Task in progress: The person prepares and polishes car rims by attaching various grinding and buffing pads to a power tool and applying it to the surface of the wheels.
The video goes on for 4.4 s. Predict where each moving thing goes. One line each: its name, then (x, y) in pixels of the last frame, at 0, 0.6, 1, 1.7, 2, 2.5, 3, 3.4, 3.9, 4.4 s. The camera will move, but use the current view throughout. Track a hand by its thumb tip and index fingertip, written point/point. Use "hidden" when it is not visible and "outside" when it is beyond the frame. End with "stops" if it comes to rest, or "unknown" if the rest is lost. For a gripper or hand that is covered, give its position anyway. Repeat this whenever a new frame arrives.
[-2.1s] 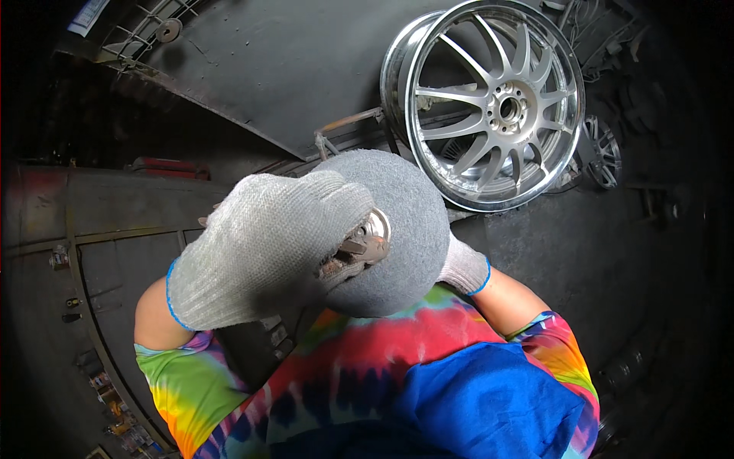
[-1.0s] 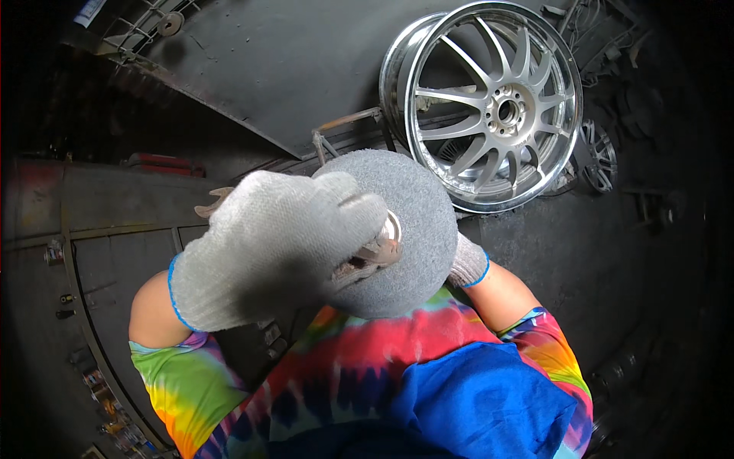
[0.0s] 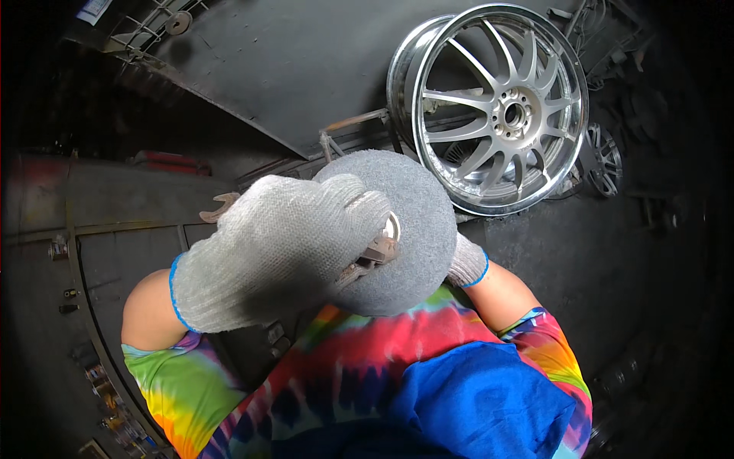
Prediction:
large straight grinder with grey disc: hidden (383, 249) (389, 239) (400, 245) (385, 240) (374, 193) (392, 196) (379, 223) (327, 170) (382, 209)
open-ended steel wrench: (347, 271) (218, 201) (285, 222) (325, 226) (358, 152) (417, 181) (313, 210) (342, 134) (350, 188) (348, 227)
left hand: (349, 257)/(364, 225) (114, 166)/(133, 139) (179, 215)/(228, 212) (251, 220)/(295, 221) (360, 80)/(362, 87) (513, 233)/(516, 217) (255, 250)/(266, 224) (331, 74)/(325, 102) (473, 212)/(478, 194) (366, 309)/(357, 292)

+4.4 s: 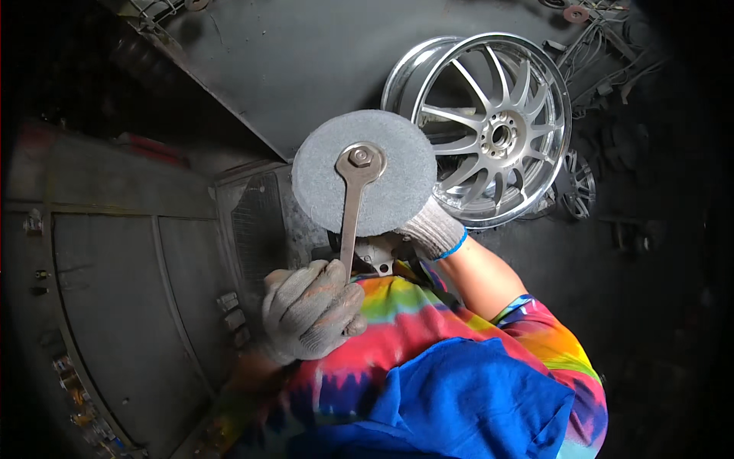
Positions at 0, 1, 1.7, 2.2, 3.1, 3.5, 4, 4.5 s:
large straight grinder with grey disc: (373, 212) (371, 229) (384, 209) (406, 212) (357, 180) (358, 179) (355, 177) (350, 180)
open-ended steel wrench: (350, 224) (293, 222) (382, 14) outside hidden hidden hidden hidden
left hand: (364, 306)/(355, 288) (229, 229)/(233, 255) (368, 18)/(369, 33) outside (364, 205)/(368, 194) (359, 160)/(364, 157) (348, 149)/(356, 149) (331, 143)/(330, 143)
right hand: (365, 184)/(356, 161) (373, 186)/(348, 160) (404, 172)/(380, 158) (419, 188)/(398, 175) (345, 148)/(350, 121) (383, 282)/(390, 258) (373, 269)/(376, 247) (372, 268)/(374, 251)

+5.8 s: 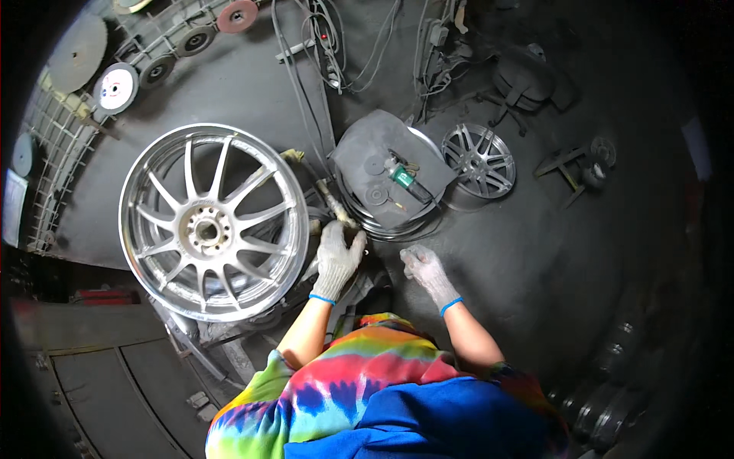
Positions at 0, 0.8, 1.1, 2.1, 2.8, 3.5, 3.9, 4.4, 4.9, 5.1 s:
large straight grinder with grey disc: (183, 327) (183, 327) (183, 327) (183, 327) (183, 327) (183, 327) (173, 309) stops
left hand: (361, 237)/(344, 225) (320, 201)/(319, 208) (315, 205)/(314, 215) (317, 214)/(315, 225) (321, 208)/(314, 216) (291, 259)/(290, 272) (211, 342)/(214, 343) (212, 344)/(216, 343) stops
right hand: (404, 254)/(406, 261) (396, 175)/(395, 174) (390, 115)/(391, 121) (316, 68)/(315, 69) (325, 83)/(322, 76) (487, 214)/(489, 212) (479, 224)/(481, 229) (457, 237)/(460, 241) (388, 275)/(391, 275) (287, 334)/(292, 331)

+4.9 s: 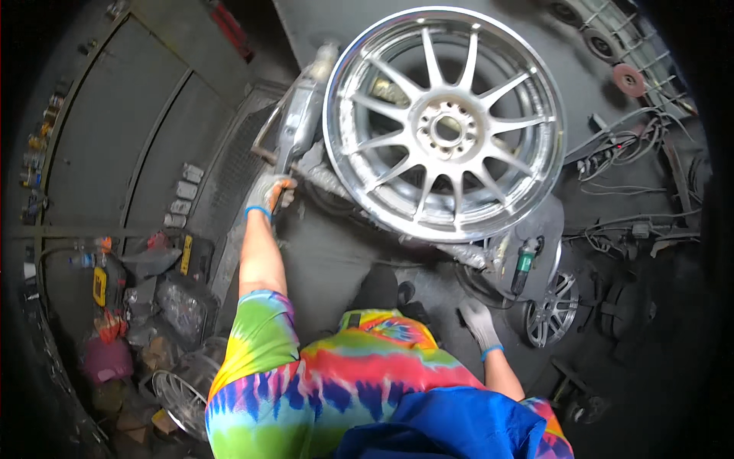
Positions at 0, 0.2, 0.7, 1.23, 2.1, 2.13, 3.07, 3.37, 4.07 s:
large straight grinder with grey disc: (299, 115) (296, 116) (322, 119) (316, 117) (288, 88) stops
left hand: (290, 183)/(291, 183) (289, 183)/(291, 183) (303, 180)/(318, 180) (304, 197)/(317, 194) (111, 36)/(121, 16) (110, 35)/(121, 15) (130, 14)/outside (130, 12)/outside (118, 18)/outside
right hand: (461, 304)/(460, 304) (370, 256)/(371, 256) (289, 167)/(313, 171) (291, 166)/(315, 162) (71, 112)/(89, 77) (71, 108)/(89, 74) (90, 85)/(112, 51) (86, 95)/(110, 61) (44, 122)/(59, 88)

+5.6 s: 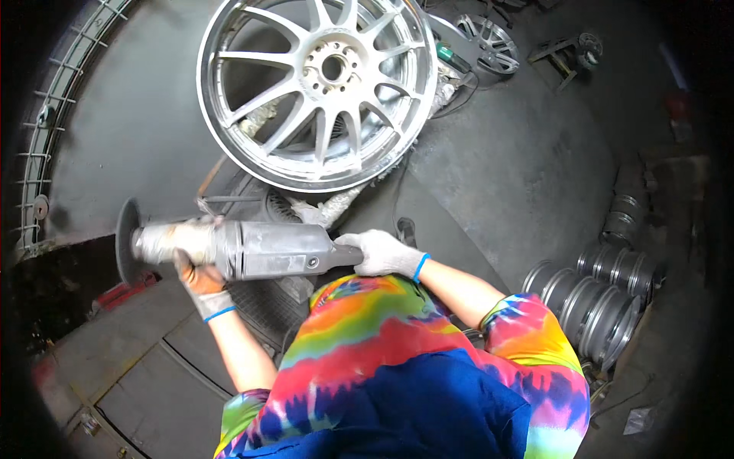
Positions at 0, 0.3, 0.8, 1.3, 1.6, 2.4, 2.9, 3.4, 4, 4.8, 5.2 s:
large straight grinder with grey disc: (258, 249) (341, 249) (474, 191) (437, 223) (429, 265) (447, 222) (491, 182) (503, 161) (493, 168) (485, 175) (482, 179)
left hand: (173, 252)/(192, 216) (226, 272)/(240, 230) (430, 169)/(423, 153) (316, 266)/(324, 241) (333, 323)/(334, 303) (368, 235)/(371, 214) (455, 151)/(448, 143) (476, 125)/(465, 121) (462, 129)/(448, 125) (455, 136)/(445, 133) (451, 136)/(442, 136)
right hand: (360, 268)/(339, 243) (431, 257)/(411, 237) (514, 228)/(491, 219) (511, 215)/(483, 201) (498, 228)/(473, 221) (481, 222)/(454, 208) (525, 212)/(514, 201) (550, 183)/(540, 182) (538, 188)/(533, 191) (532, 203)/(527, 204) (522, 212)/(519, 214)

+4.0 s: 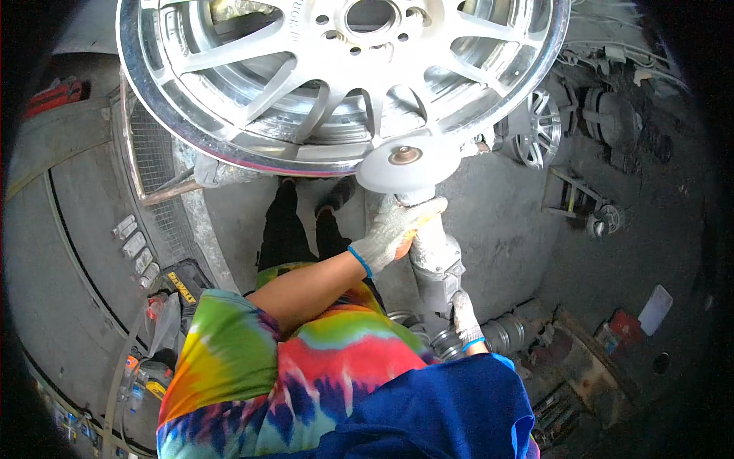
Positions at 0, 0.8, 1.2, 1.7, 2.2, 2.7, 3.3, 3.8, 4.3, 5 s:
large straight grinder with grey disc: (434, 252) (420, 249) (413, 255) (393, 267) (368, 271) (391, 263) (390, 264) (340, 274) (340, 270) (423, 256)
left hand: (442, 208)/(433, 187) (429, 207)/(423, 191) (425, 204)/(417, 190) (407, 218)/(405, 198) (382, 224)/(382, 203) (406, 217)/(397, 202) (402, 219)/(392, 197) (357, 228)/(357, 204) (351, 225)/(351, 199) (425, 223)/(423, 200)
right hand: (455, 293)/(449, 285) (438, 297)/(434, 290) (422, 303)/(418, 296) (402, 314)/(398, 312) (385, 324)/(382, 325) (405, 311)/(400, 311) (401, 313)/(397, 313) (346, 327)/(341, 329) (351, 324)/(348, 318) (442, 301)/(441, 291)

